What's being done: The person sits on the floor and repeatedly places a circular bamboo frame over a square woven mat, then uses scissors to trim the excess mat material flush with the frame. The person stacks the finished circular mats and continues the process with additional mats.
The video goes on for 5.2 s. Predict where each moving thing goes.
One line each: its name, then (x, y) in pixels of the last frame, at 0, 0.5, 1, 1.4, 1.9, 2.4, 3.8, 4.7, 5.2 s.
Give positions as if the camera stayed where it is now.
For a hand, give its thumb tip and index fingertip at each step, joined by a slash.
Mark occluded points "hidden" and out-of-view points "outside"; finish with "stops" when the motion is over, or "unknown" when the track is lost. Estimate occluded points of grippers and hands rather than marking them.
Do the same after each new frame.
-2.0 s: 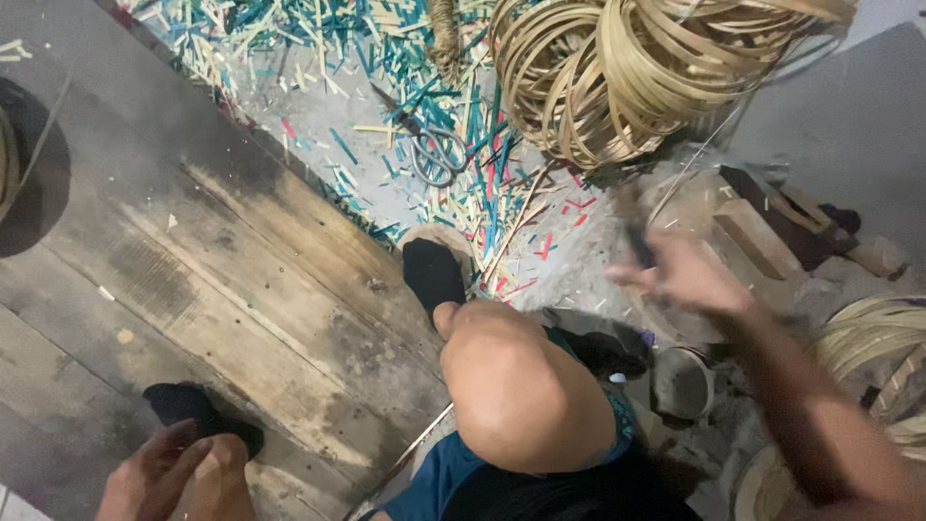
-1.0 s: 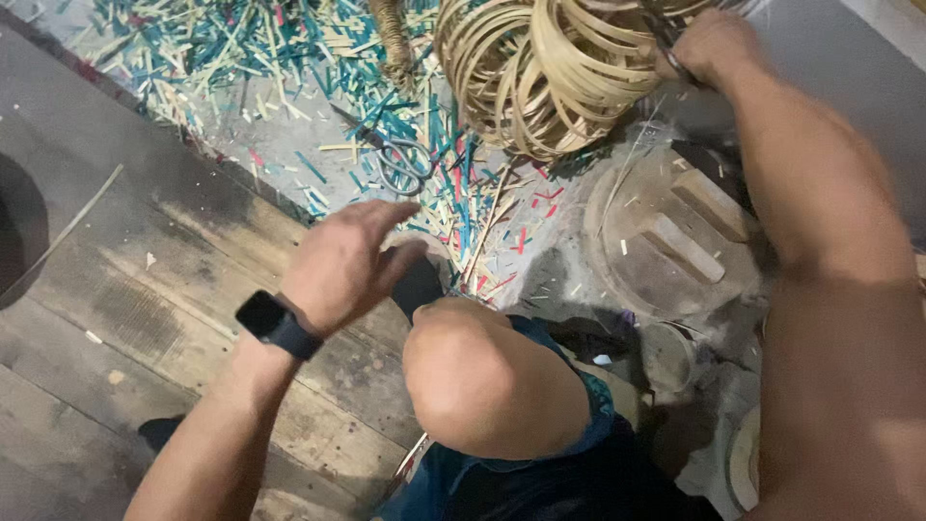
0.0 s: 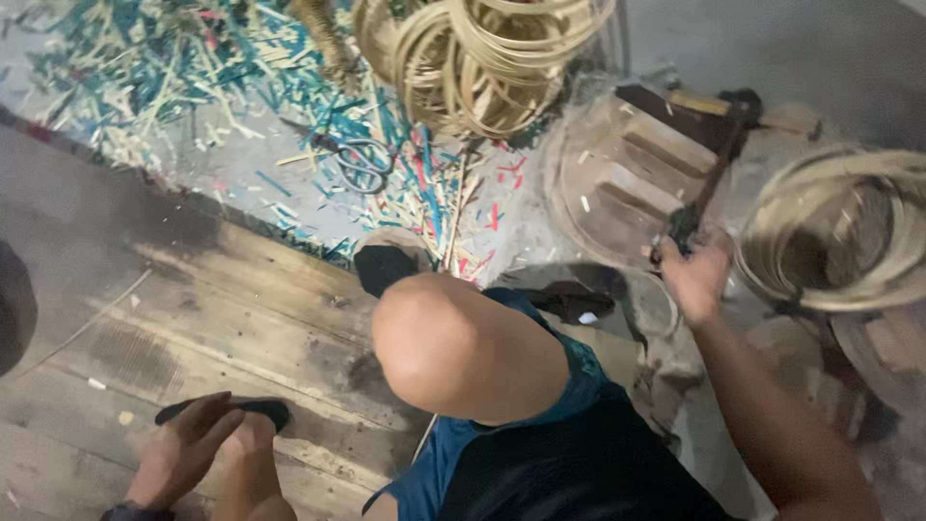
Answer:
dark black-handled scissors: (697, 210) hidden hidden hidden hidden (772, 86) hidden hidden hidden
round wooden mold with handle blocks: (796, 376) (796, 376) (796, 376) (796, 376) (796, 376) (796, 376) (307, 278) (304, 302) (304, 302)
left hand: (235, 414)/(227, 396) outside outside outside (253, 320)/(213, 256) (334, 199)/(326, 169) (268, 342)/(262, 328) outside outside
right hand: (664, 243)/(697, 232) (509, 159)/(530, 130) (455, 320)/(454, 304) (410, 334)/(404, 322) (581, 318)/(578, 309) (771, 286)/(778, 269) (334, 246)/(333, 254) (387, 258)/(403, 269) (414, 150)/(411, 142)

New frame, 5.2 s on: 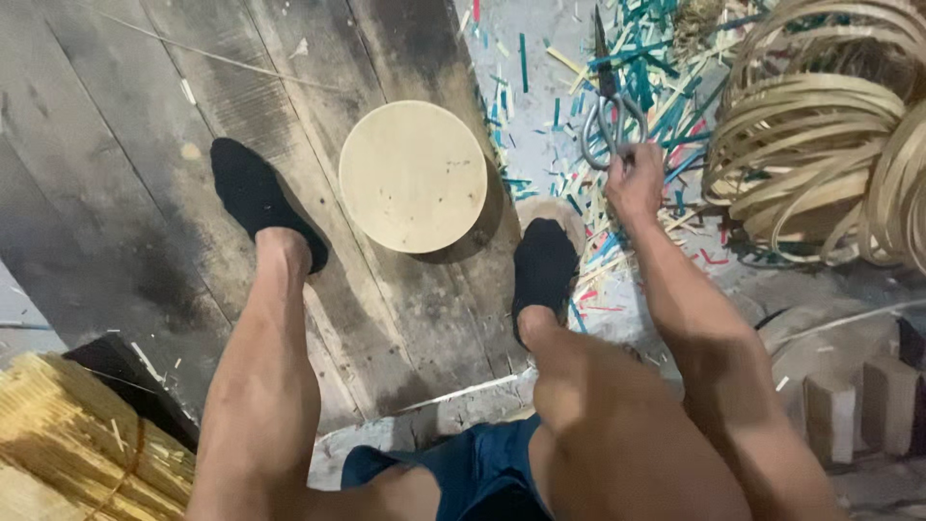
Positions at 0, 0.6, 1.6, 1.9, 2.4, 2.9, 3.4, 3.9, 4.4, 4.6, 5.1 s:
large silver-handled scissors: (609, 98) (635, 154) (119, 285) (193, 274) (606, 89) (610, 136) (613, 176) stops
stack of yellow woven mats: (87, 449) outside (28, 321) (46, 316) stops
single woven bamboo mat: hidden hidden hidden hidden outside outside (401, 187) (397, 173) (414, 197) (407, 191) (407, 191)
thin orange tie strip: (123, 470) (61, 426) (24, 316) (22, 340) (92, 415) outside outside hidden hidden hidden hidden
left hand: (102, 266)/(80, 279) outside (8, 321)/(31, 329) outside (33, 349)/(19, 363) outside (341, 215)/(312, 202) (343, 212)/(333, 211) (344, 227)/(292, 218) (313, 210)/(254, 208) (300, 180)/(253, 169)
right hand: (620, 162)/(625, 155) (633, 193)/(639, 185) (154, 288)/(129, 248) (209, 273)/(201, 246) (588, 145)/(619, 136) (517, 139)/(522, 127) (471, 182)/(471, 167) (465, 168)/(464, 159) outside outside outside

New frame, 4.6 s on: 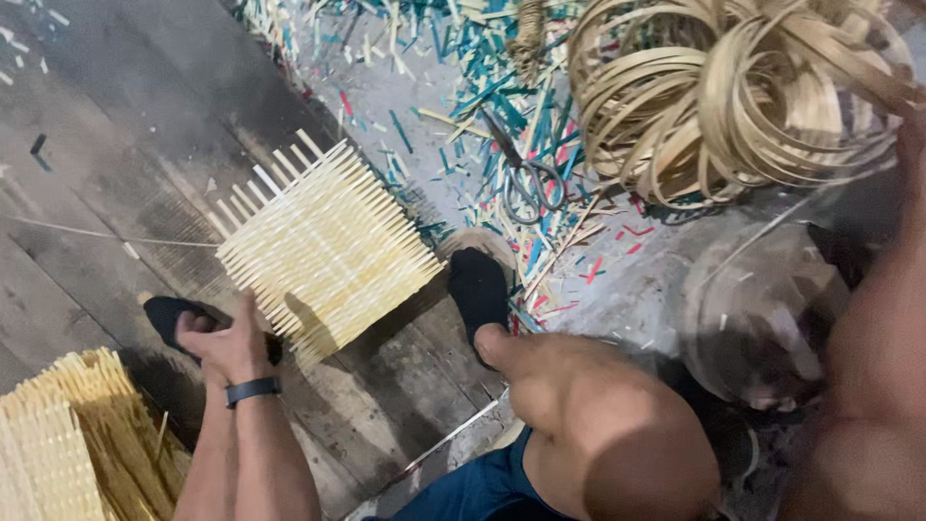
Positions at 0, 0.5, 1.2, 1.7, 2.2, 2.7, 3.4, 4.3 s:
circular bamboo hoop: (854, 80) (893, 74) (448, 224) (266, 185) (343, 349) (387, 353) (298, 285) (321, 243)
circular bamboo hoop: hidden hidden (495, 175) (493, 152) (492, 133) (491, 117) stops
left hand: (245, 292)/(189, 309) (212, 268)/(166, 273) (338, 178)/(360, 200) (239, 250)/(270, 240) (261, 314)/(261, 280) (188, 261)/(281, 305) (140, 281)/(167, 310) (273, 287)/(262, 285)
right hand: (845, 181)/(868, 178) (820, 206)/(831, 198) (496, 85)/(496, 88) (486, 109)/(486, 88) (301, 260)/(277, 239) (269, 306)/(254, 301) (341, 185)/(367, 223) (368, 208)/(366, 193)

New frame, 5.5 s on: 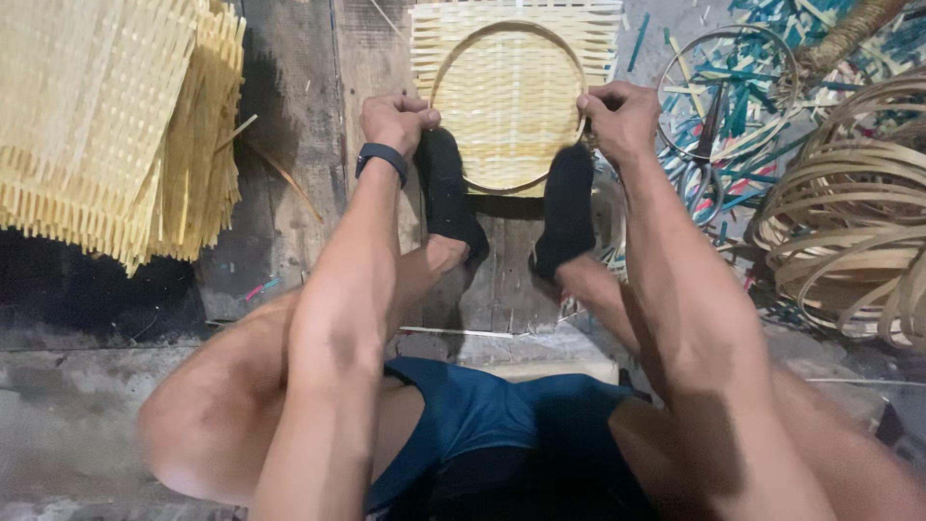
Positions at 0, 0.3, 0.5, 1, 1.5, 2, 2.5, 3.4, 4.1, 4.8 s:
round wooden mold with handle blocks: hidden hidden hidden hidden hidden hidden hidden (520, 70) (544, 110) (544, 55)
single woven bamboo mat: (511, 98) (511, 98) (518, 88) (524, 71) (516, 102) (505, 102) (501, 97) (522, 65) (551, 93) (550, 38)
circular bamboo hoop: (508, 107) (506, 111) (515, 101) (520, 87) (515, 111) (511, 111) (507, 105) (520, 68) (542, 108) (548, 52)
circular bamboo hoop: (726, 97) (726, 97) (726, 97) (726, 97) (726, 97) (726, 97) (726, 97) hidden (735, 56) outside
left hand: (434, 114)/(426, 107) (431, 115)/(418, 106) (483, 30)/(478, 12) (505, 6)/(503, 12) (511, 21)/(485, 48) (448, 89)/(436, 92) (440, 83)/(433, 99) (479, 42)/(467, 37) (542, 166)/(512, 86) (414, 99)/(395, 53)
right hand: (583, 98)/(590, 94) (581, 96)/(587, 88) (473, 178)/(482, 110) (487, 155)/(483, 110) (540, 21)/(548, 54) (461, 37)/(488, 34) (442, 45)/(445, 39) (666, 38)/(673, 15) (700, 136)/(697, 127) (531, 117)/(577, 17)

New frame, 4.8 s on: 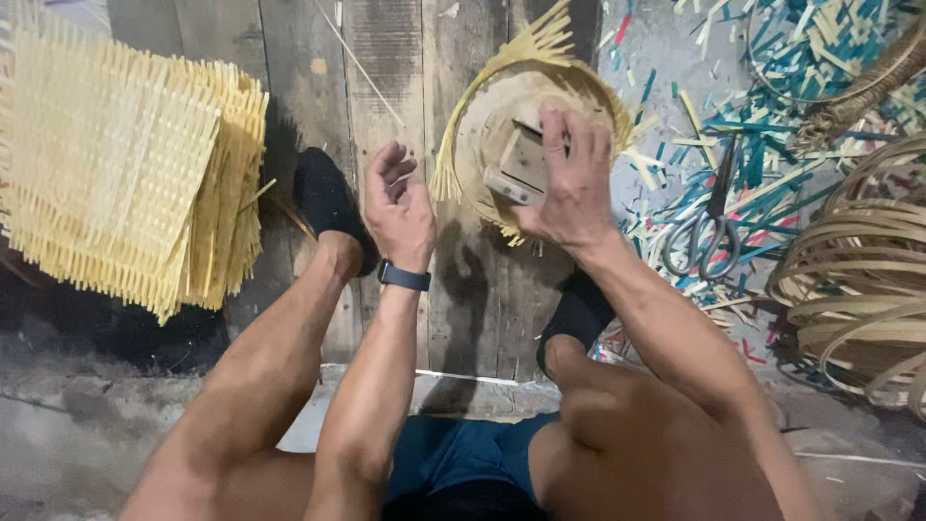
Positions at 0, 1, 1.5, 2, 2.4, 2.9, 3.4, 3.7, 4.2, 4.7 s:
large silver-handled scissors: (713, 214) (699, 229) (633, 196) (624, 188) (628, 172) (629, 168) (619, 163) stops
round wooden mold with handle blocks: (528, 148) (517, 174) (512, 179) (531, 174) (535, 169) (539, 178) (539, 184) (530, 178) (533, 177) (535, 186)
single woven bamboo mat: (528, 137) (514, 166) (508, 171) (530, 171) (535, 168) (538, 177) (536, 184) (527, 178) (530, 177) (533, 183)
circular bamboo hoop: (531, 145) (517, 174) (512, 179) (531, 174) (535, 169) (539, 178) (539, 184) (530, 178) (533, 177) (535, 186)
left hand: (411, 185)/(393, 147) (527, 226)/(530, 142) (525, 220)/(526, 146) (573, 196)/(535, 144) (567, 207)/(547, 146) (556, 222)/(562, 159) (544, 230)/(566, 173) (537, 228)/(554, 156) (531, 216)/(533, 136) (516, 224)/(545, 153)
right hand: (521, 198)/(553, 118) (665, 255)/(673, 248) (602, 220)/(610, 238) (622, 212)/(644, 200) (626, 196)/(654, 186) (623, 191)/(660, 178) (628, 195)/(658, 160) (643, 181)/(656, 170) (631, 175)/(653, 170) (627, 189)/(656, 171)

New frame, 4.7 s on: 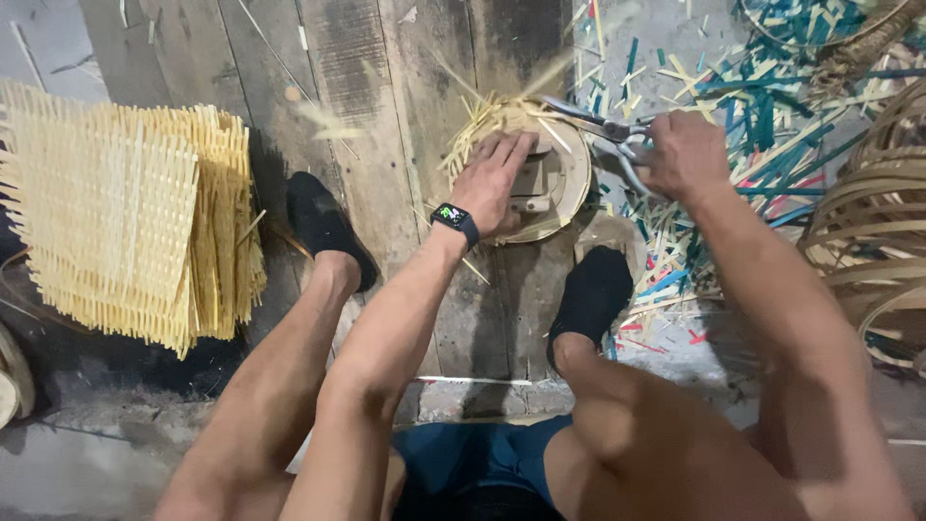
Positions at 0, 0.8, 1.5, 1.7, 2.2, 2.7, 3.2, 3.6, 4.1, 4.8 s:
large silver-handled scissors: (613, 135) (608, 135) (600, 124) (619, 133) (622, 140) (607, 139) (612, 143) (600, 136) (683, 111) (690, 121)
left hand: (511, 215)/(528, 137) (558, 202)/(508, 133) (542, 226)/(543, 153) (533, 215)/(516, 134) (519, 225)/(523, 136) (504, 228)/(540, 153) (530, 186)/(526, 130) (510, 130)/(483, 99) (526, 114)/(518, 105) (477, 155)/(469, 147)
right hand: (632, 160)/(663, 135) (637, 154)/(661, 142) (621, 148)/(651, 122) (639, 166)/(660, 140) (641, 150)/(672, 142) (629, 158)/(660, 139) (636, 169)/(656, 148) (625, 158)/(652, 144) (667, 170)/(698, 135) (585, 194)/(585, 195)

